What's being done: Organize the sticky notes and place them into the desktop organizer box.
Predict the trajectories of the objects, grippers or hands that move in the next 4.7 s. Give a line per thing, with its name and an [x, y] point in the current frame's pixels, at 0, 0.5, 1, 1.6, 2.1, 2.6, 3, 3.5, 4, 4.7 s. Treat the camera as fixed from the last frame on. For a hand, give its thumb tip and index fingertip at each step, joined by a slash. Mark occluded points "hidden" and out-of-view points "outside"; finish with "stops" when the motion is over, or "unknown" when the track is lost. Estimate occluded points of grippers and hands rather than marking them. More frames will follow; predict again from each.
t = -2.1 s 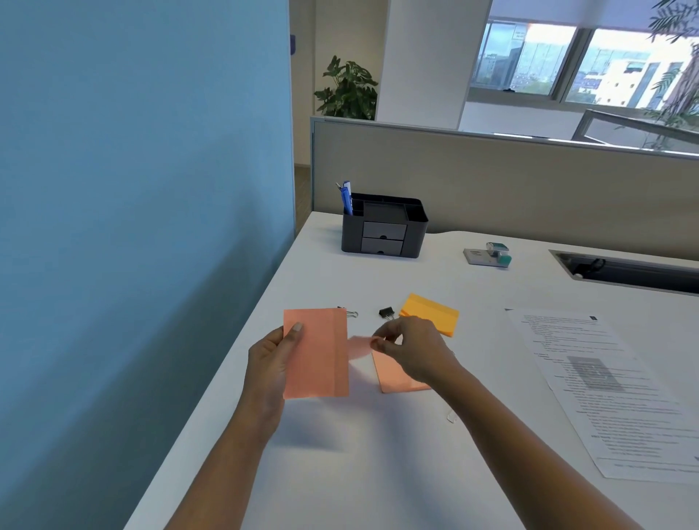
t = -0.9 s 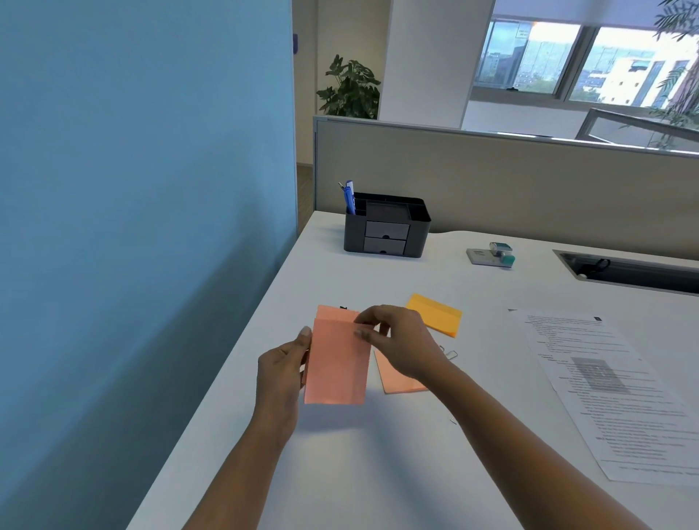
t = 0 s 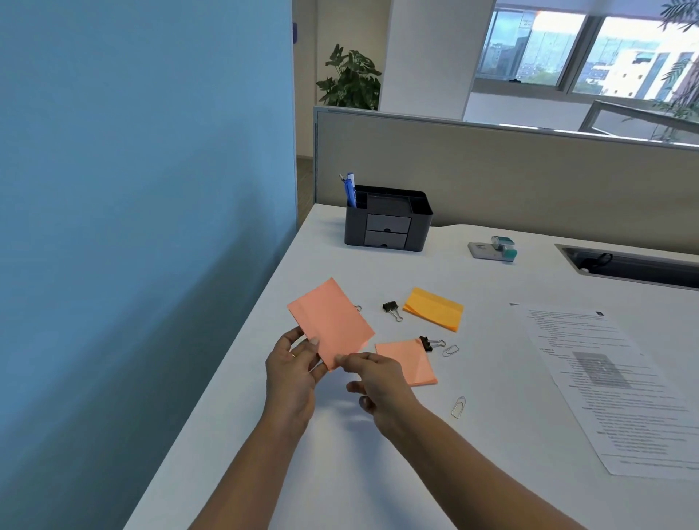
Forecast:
salmon sticky note stack: [331, 322] [336, 351] [338, 348] [337, 350] [342, 338] [392, 238] [416, 171] [409, 175] [409, 192] [406, 193]
left hand: [315, 337]/[313, 324] [320, 350]/[324, 335] [318, 343]/[320, 324] [305, 346]/[307, 331] [307, 341]/[307, 326] [364, 240]/[366, 229] [394, 177]/[394, 170] [395, 172]/[391, 183] [393, 185]/[387, 193] [396, 179]/[391, 180]
right hand: [336, 357]/[337, 363] [352, 355]/[351, 338] [360, 345]/[356, 334] [359, 350]/[357, 352] [366, 338]/[360, 339] [413, 245]/[406, 240] [431, 177]/[429, 176] [421, 179]/[420, 177] [420, 186]/[424, 183] [419, 177]/[420, 183]

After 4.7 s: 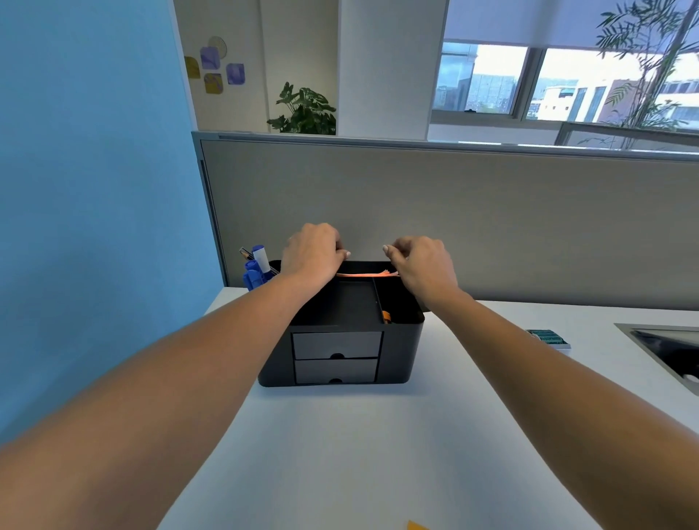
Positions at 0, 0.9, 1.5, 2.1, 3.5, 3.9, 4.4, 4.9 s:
salmon sticky note stack: [367, 274] [368, 270] [368, 269] [366, 269] [363, 292] stops
yellow sticky note pad: [416, 526] [416, 526] [416, 526] [416, 526] [416, 526] outside outside outside
left hand: [347, 246]/[340, 246] [353, 261]/[352, 257] [341, 262]/[347, 255] [331, 256]/[341, 248] outside outside outside outside
right hand: [388, 240]/[390, 248] [382, 264]/[379, 261] [381, 254]/[376, 254] [394, 254]/[375, 249] outside outside outside unknown

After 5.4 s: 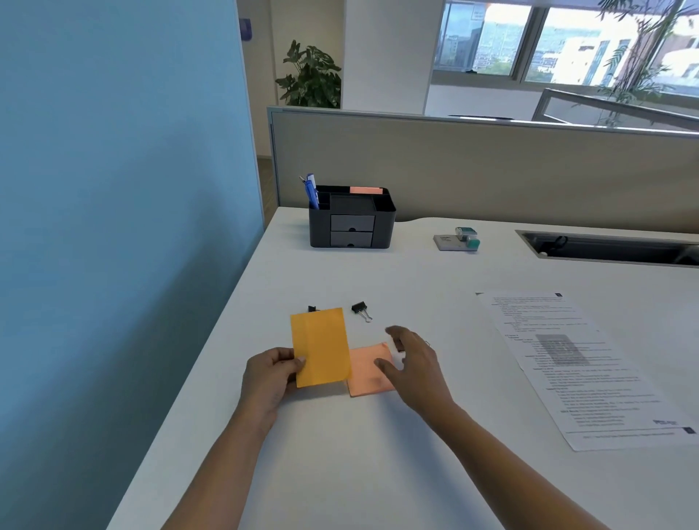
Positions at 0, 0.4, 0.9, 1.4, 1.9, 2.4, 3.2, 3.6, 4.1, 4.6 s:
yellow sticky note pad: [321, 346] [310, 352] [301, 356] [313, 355] [327, 350] [324, 340] [328, 340] [323, 336] [325, 331] [337, 333]
square salmon sticky note pad: [369, 369] [369, 369] [372, 362] [382, 324] [370, 324] [346, 346] [336, 361] [335, 364] [328, 362] [333, 366]
left hand: [303, 360]/[306, 356] [291, 365]/[294, 355] [282, 369]/[284, 350] [292, 368]/[291, 343] [306, 360]/[304, 335] [316, 354]/[314, 334] [316, 362]/[327, 351] [301, 353]/[319, 356] [301, 350]/[320, 353] [320, 355]/[333, 351]
right hand: [377, 355]/[384, 324] [366, 374]/[397, 345] [383, 360]/[398, 343] [390, 346]/[388, 339] [386, 337]/[392, 341] [367, 351]/[370, 355] [356, 369]/[357, 370] [358, 368]/[355, 371] [351, 365]/[348, 370] [346, 362]/[355, 346]

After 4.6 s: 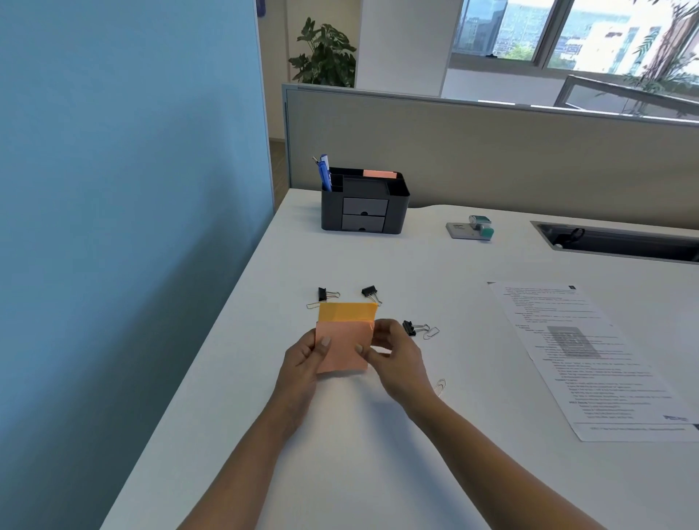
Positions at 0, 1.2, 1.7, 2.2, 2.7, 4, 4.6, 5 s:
yellow sticky note pad: [346, 316] [345, 306] [379, 210] [390, 140] [383, 149] [396, 147] [383, 164] [380, 176]
square salmon sticky note pad: [343, 346] [346, 333] [377, 235] [387, 161] [381, 167] [386, 166] [382, 176] hidden
left hand: [330, 335]/[344, 332] [321, 330]/[327, 315] [353, 232]/[360, 220] [371, 155]/[369, 150] [368, 162]/[368, 159] [364, 168]/[362, 165] [366, 158]/[367, 158] [368, 168]/[368, 166]
right hand: [356, 343]/[365, 328] [368, 315]/[365, 306] [402, 216]/[396, 211] [405, 148]/[404, 143] [397, 155]/[396, 149] [406, 158]/[407, 155] [396, 165]/[399, 163] [395, 168]/[394, 168]

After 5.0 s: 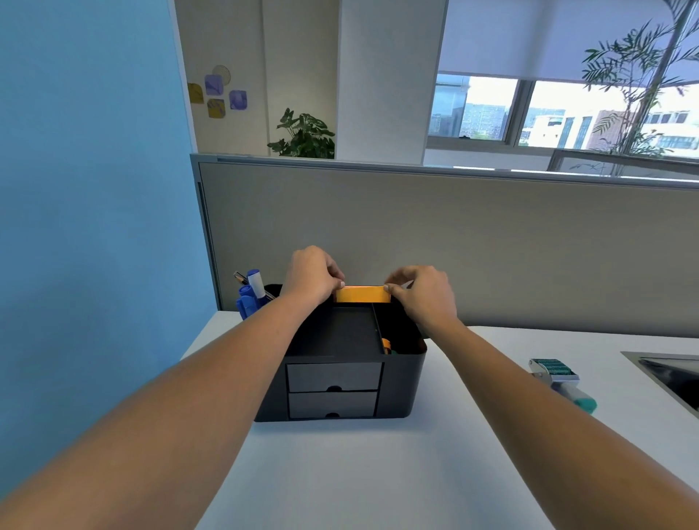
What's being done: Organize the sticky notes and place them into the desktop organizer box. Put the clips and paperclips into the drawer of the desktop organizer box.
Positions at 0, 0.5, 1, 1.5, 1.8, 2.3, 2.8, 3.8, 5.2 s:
translucent gray organizer drawer: [334, 377] [334, 377] [334, 377] [334, 377] [334, 377] [334, 377] [334, 377] [335, 388] [337, 410]
left hand: [342, 280]/[342, 277] [333, 279]/[341, 279] [335, 274]/[335, 271] [353, 298]/[352, 295] [341, 431]/[342, 422] [229, 504]/[241, 467] [260, 410]/[256, 330] [243, 409]/[263, 336] outside
right hand: [388, 279]/[386, 278] [399, 278]/[389, 280] [392, 281]/[383, 279] [396, 308]/[389, 302] [391, 455]/[383, 426] outside [377, 389]/[345, 393] [382, 396]/[343, 399] outside

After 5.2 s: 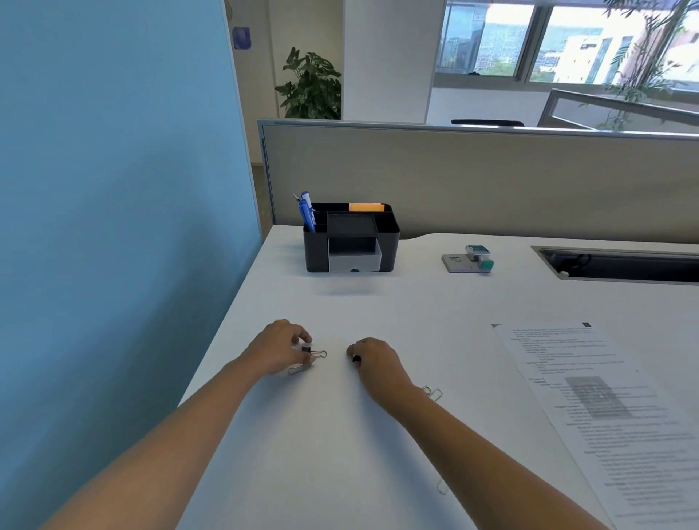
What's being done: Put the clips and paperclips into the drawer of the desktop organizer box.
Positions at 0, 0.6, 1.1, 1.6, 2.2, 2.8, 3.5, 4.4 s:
black binder clip: [308, 351] [310, 350] [315, 375] [317, 385] [327, 377] [348, 363] hidden hidden
black binder clip: [356, 358] [346, 391] [393, 377] [389, 383] [384, 390] [369, 372] hidden hidden
black binder clip: [407, 394] [407, 394] [407, 391] [407, 388] [365, 375] [360, 367] hidden hidden
left hand: [314, 355]/[310, 339] [310, 356]/[307, 347] [321, 384]/[315, 372] [323, 395]/[317, 384] [331, 387]/[324, 374] [356, 368]/[354, 351] [322, 243]/[312, 216] [320, 248]/[315, 224]
right hand: [368, 362]/[356, 361] [349, 388]/[346, 383] [388, 377]/[377, 377] [400, 394]/[404, 383] [363, 367]/[358, 373] [344, 346]/[342, 358] [346, 232]/[351, 234] [364, 236]/[364, 237]

